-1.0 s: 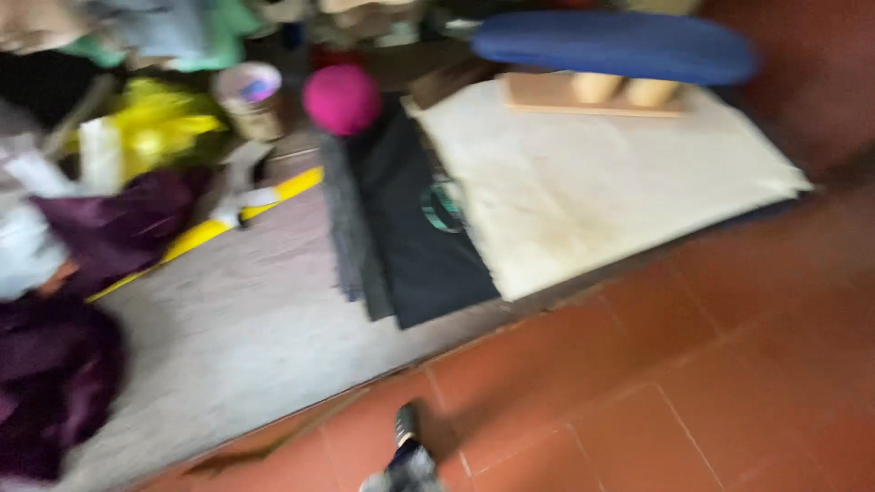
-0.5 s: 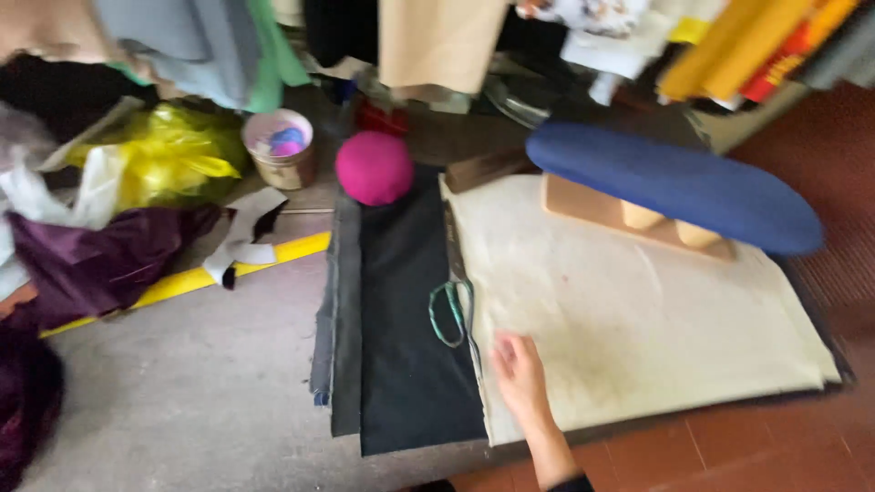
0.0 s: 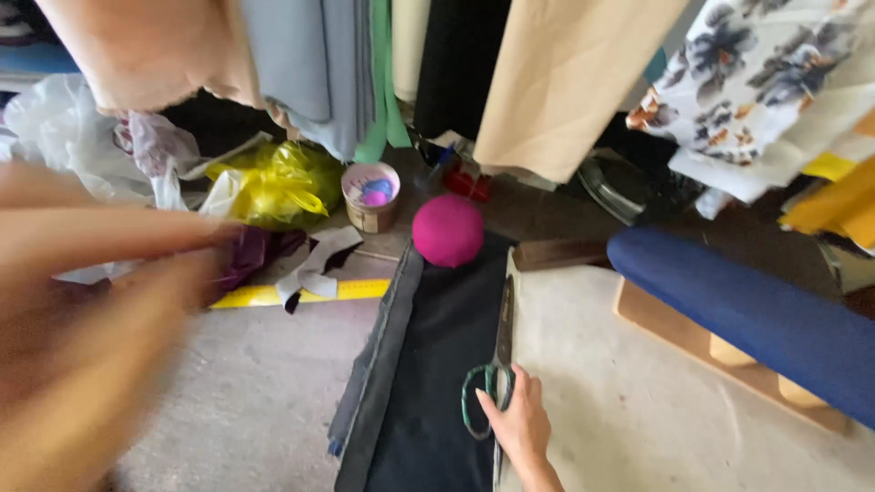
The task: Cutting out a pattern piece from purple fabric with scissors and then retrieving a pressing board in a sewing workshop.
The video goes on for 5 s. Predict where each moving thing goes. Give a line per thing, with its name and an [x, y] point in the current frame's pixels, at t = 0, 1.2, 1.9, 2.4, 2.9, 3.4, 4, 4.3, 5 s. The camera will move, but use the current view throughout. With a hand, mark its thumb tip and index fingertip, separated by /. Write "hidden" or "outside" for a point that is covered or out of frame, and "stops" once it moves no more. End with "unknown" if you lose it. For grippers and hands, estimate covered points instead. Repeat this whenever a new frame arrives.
green-handled scissors: [499, 359] [506, 367] [506, 376] [509, 370] [513, 367] [511, 366] [517, 354] [461, 365] [282, 400]
magenta ball pincushion: [447, 230] [447, 230] [472, 204] [470, 193] stops
long yellow ruler: [267, 294] [267, 294] [267, 294] [267, 294] [256, 300] [252, 273] stops
right hand: [480, 393]/[514, 369] [485, 388]/[515, 372] [484, 401]/[516, 389] [486, 386]/[515, 378] [488, 391]/[517, 381] [487, 391]/[516, 379] [490, 400]/[523, 382] unknown

